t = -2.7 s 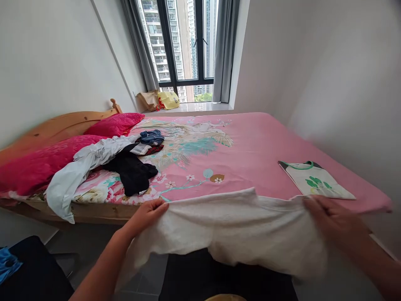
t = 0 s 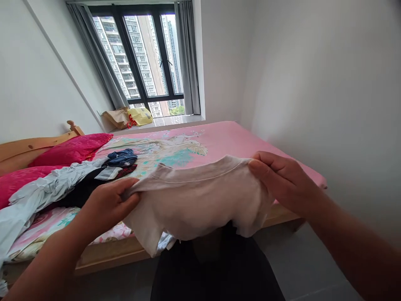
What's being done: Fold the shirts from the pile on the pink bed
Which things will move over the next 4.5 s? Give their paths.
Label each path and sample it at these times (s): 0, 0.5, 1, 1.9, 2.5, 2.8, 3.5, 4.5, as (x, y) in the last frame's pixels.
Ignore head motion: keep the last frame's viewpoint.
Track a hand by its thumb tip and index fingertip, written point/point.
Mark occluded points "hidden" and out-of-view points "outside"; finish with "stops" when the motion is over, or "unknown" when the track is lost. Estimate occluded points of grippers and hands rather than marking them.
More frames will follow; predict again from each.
light gray long-sleeved shirt: (197, 199) (149, 238) (180, 185) (198, 185) (195, 188) (193, 194) stops
right hand: (248, 166)/(259, 182) (206, 234)/(204, 241) (216, 184)/(214, 191) (225, 221)/(226, 222) (232, 217)/(230, 219) (246, 218)/(246, 221) (247, 212)/(247, 213) (235, 202)/(236, 203)

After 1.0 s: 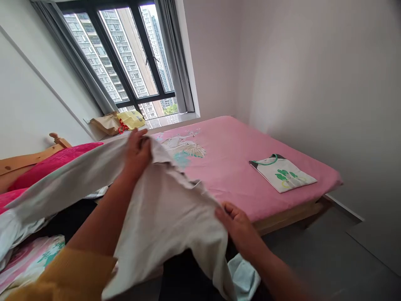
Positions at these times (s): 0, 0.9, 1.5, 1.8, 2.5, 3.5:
light gray long-sleeved shirt: (169, 217) (196, 198) (193, 202) (191, 210) stops
right hand: (217, 212)/(216, 218) (232, 241)/(233, 240) (240, 234)/(238, 235) (257, 235)/(257, 237) (258, 228)/(257, 227) (241, 215)/(243, 216)

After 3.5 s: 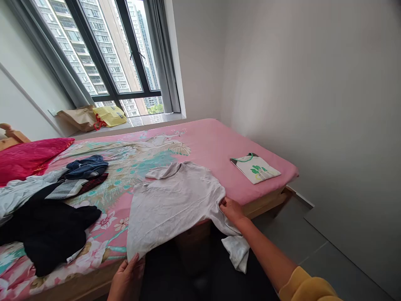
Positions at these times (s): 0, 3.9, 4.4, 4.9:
light gray long-sleeved shirt: (175, 203) (185, 160) (185, 190) (184, 198)
left hand: (142, 257)/(137, 257) (128, 186)/(129, 187) (149, 221)/(145, 228) (145, 240)/(137, 253)

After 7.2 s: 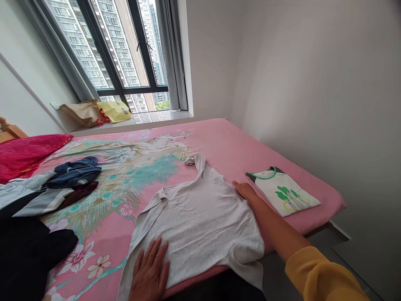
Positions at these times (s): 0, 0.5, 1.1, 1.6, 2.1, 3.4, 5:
light gray long-sleeved shirt: (195, 227) (195, 225) (194, 227) (196, 231) (191, 231) (189, 227) (192, 238)
left hand: (165, 262)/(167, 242) (164, 263)/(168, 242) (165, 262)/(167, 243) (163, 266)/(167, 246) (155, 195)/(157, 193) (146, 224)/(144, 225) (136, 291)/(135, 283)
right hand: (233, 183)/(237, 190) (228, 185)/(225, 187) (240, 199)/(242, 201) (191, 210)/(189, 202) (191, 210)/(190, 203) (194, 215)/(193, 207) unknown

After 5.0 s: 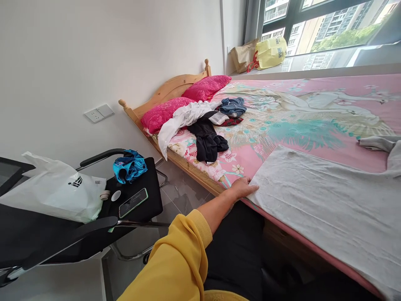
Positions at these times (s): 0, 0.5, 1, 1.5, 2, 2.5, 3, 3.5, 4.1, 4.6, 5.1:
light gray long-sleeved shirt: (338, 205) (340, 207) (357, 213) (339, 203) (352, 199) (324, 197) (312, 193) (315, 187) (324, 198) (323, 200) (330, 193)
left hand: (260, 188)/(256, 184) (257, 191)/(255, 186) (254, 190)/(251, 184) (255, 187)/(252, 180) (263, 181)/(266, 177) (288, 164)/(286, 158) (292, 144)/(290, 137) (295, 140)/(295, 134) unknown

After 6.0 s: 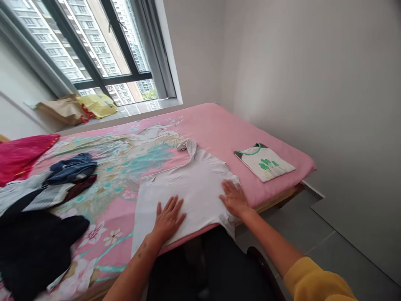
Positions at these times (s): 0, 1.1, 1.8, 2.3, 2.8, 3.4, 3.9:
light gray long-sleeved shirt: (187, 195) (188, 201) (190, 203) (184, 199) (186, 188) (185, 188) (187, 191)
left hand: (181, 213)/(180, 198) (141, 266)/(141, 251) (133, 270)/(138, 258) (129, 249)/(133, 244) (143, 213)/(142, 213) (139, 219)/(137, 227) (139, 224)/(137, 227)
right hand: (222, 195)/(222, 183) (237, 242)/(233, 238) (264, 270)/(255, 265) (270, 215)/(261, 196) (238, 174)/(239, 175) (233, 188)/(236, 189) (236, 191)/(238, 193)

